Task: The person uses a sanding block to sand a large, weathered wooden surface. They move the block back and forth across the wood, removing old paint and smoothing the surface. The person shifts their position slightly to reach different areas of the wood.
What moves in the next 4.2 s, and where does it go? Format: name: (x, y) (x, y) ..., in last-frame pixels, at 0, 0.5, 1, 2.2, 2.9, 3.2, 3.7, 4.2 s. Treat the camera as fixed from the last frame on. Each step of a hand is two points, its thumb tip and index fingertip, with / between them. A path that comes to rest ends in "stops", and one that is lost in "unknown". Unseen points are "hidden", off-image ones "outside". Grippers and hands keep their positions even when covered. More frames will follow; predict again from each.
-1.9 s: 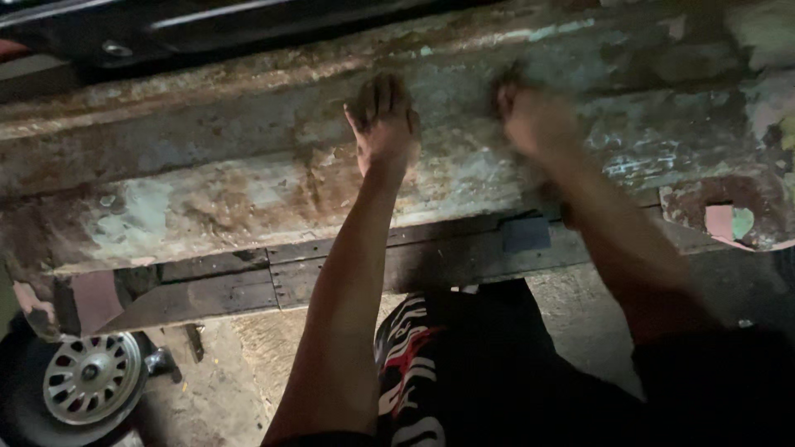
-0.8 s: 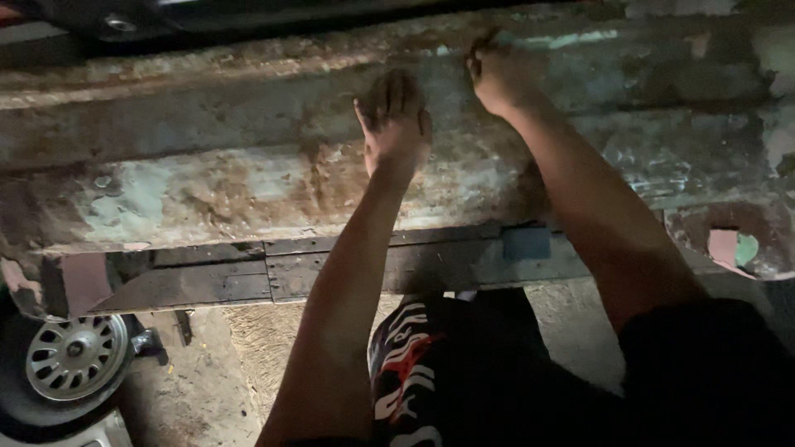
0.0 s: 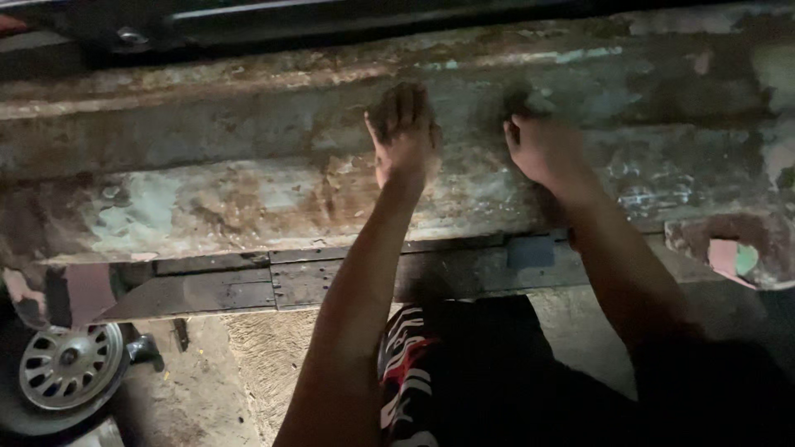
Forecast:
grey-green sanding pad: (519, 109) (509, 117) (490, 114) (522, 95) (542, 75) (523, 124) (514, 110) (500, 111)
right hand: (509, 127)/(522, 129) (501, 134)/(516, 139) (478, 130)/(494, 136) (510, 103)/(522, 120) (529, 75)/(549, 91) (516, 136)/(529, 149) (503, 129)/(517, 140) (488, 125)/(498, 131)

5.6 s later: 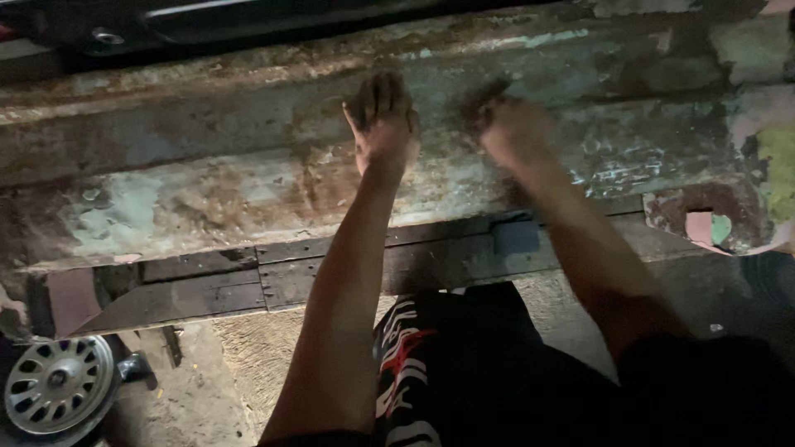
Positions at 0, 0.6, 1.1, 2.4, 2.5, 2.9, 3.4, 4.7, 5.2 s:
grey-green sanding pad: (494, 97) (530, 102) (528, 81) (610, 62) (640, 65) (630, 62) (509, 96) (488, 155) (482, 135)
left hand: (412, 109)/(397, 70) (411, 109)/(397, 72) (414, 108)/(402, 73) (415, 109)/(400, 70) (417, 108)/(400, 71) (415, 110)/(402, 73) (414, 107)/(399, 69) (357, 151)/(342, 109) (350, 148)/(330, 111)
right hand: (489, 127)/(507, 131) (509, 123)/(514, 126) (529, 103)/(540, 103) (593, 85)/(607, 86) (630, 75)/(648, 75) (613, 74)/(637, 68) (493, 116)/(518, 143) (454, 172)/(471, 184) (456, 157)/(475, 167)

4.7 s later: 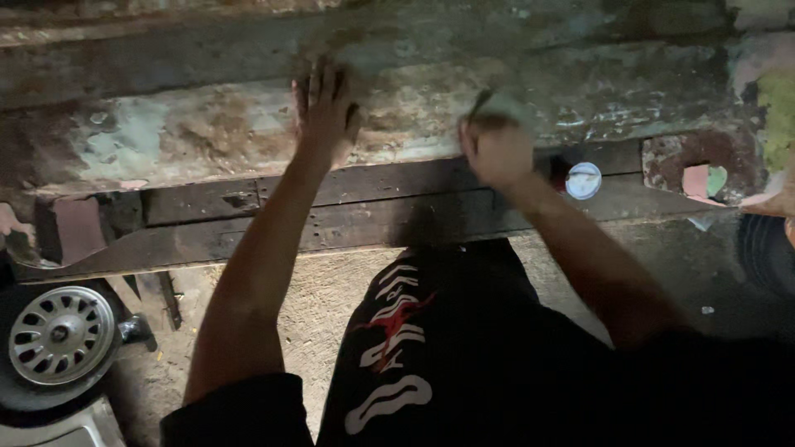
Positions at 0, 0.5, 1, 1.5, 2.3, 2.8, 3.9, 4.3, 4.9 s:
grey-green sanding pad: (496, 110) (490, 90) (478, 78) (467, 102) (446, 98) (461, 77) (468, 88) (495, 86) (454, 97)
left hand: (366, 106)/(352, 64) (358, 104)/(340, 65) (352, 104)/(336, 70) (356, 110)/(335, 74) (355, 113)/(334, 78) (353, 112)/(333, 71) (351, 110)/(333, 69) (349, 111)/(328, 74) (354, 114)/(336, 77)
right hand: (462, 127)/(478, 142) (464, 112)/(482, 125) (438, 101)/(456, 107) (447, 133)/(456, 95) (420, 108)/(434, 58) (432, 98)/(443, 53) (441, 112)/(453, 75) (475, 94)/(478, 60) (432, 111)/(449, 69)

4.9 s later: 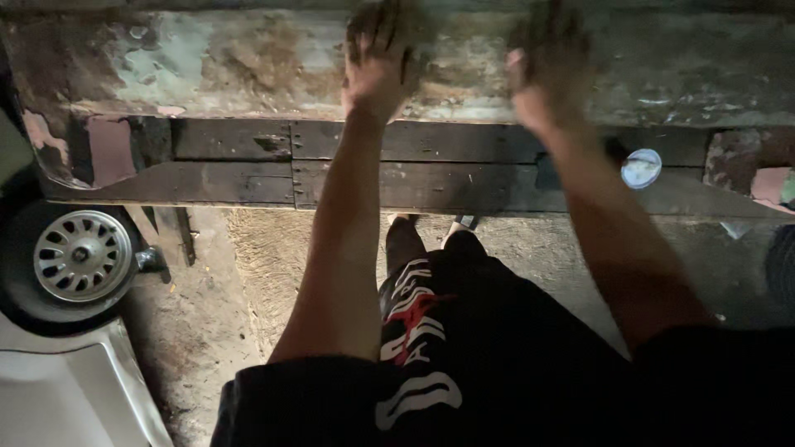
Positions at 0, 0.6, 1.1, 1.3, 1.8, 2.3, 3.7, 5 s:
grey-green sanding pad: (537, 43) (493, 83) (546, 75) (571, 77) (565, 76) (598, 65) (583, 65) outside
left hand: (419, 52)/(407, 6) (432, 61)/(429, 12) (452, 75)/(445, 21) (449, 75)/(441, 22) (476, 54)/(467, 12) (480, 58)/(472, 9) (478, 50)/(471, 1) outside
right hand: (510, 57)/(537, 10) (469, 98)/(494, 53) (516, 82)/(547, 42) (541, 81)/(578, 41) (535, 108)/(573, 49) (567, 121)/(608, 42) (546, 110)/(593, 39) outside

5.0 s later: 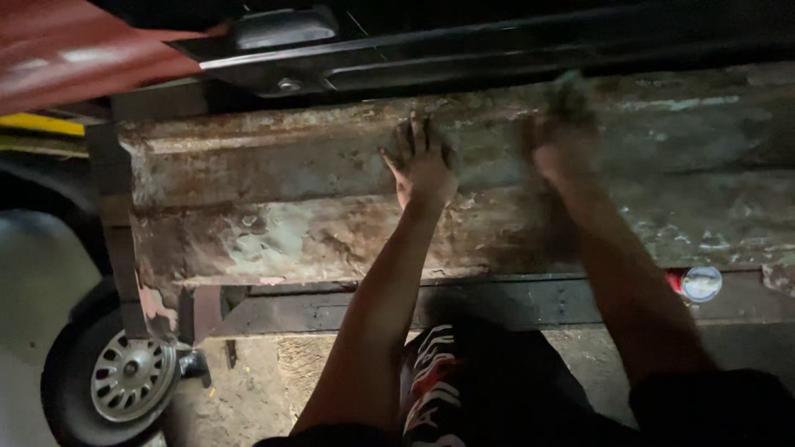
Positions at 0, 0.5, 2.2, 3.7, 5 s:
grey-green sanding pad: (569, 94) (592, 97) (498, 105) (532, 122) (591, 108)
right hand: (529, 111)/(546, 88) (533, 119)/(547, 108) (482, 128)/(480, 114) (504, 140)/(516, 107) (557, 135)/(565, 132)

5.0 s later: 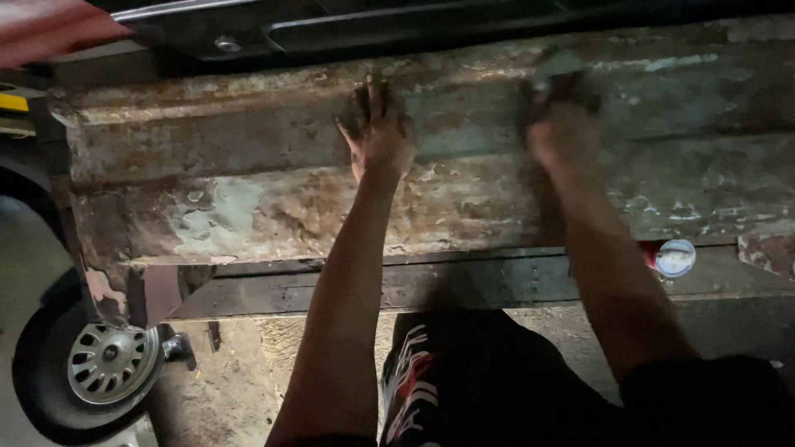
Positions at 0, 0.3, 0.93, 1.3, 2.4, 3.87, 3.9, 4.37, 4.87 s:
grey-green sanding pad: (560, 72) (476, 78) (506, 82) (491, 87) (549, 39) (603, 35) (606, 38) (544, 34) (448, 51)
left hand: (404, 116)/(385, 79) (405, 117)/(386, 78) (405, 119)/(387, 80) (404, 119)/(387, 85) (404, 117)/(385, 80) (404, 127)/(386, 94) (403, 127)/(385, 93) (396, 118)/(378, 83) (357, 130)/(348, 103)
right hand: (525, 101)/(535, 99) (466, 105)/(475, 89) (485, 118)/(496, 120) (473, 114)/(486, 90) (531, 75)/(540, 50) (563, 66)/(548, 62) (590, 52)/(569, 54) (519, 73)/(522, 74) (431, 86)/(446, 67)

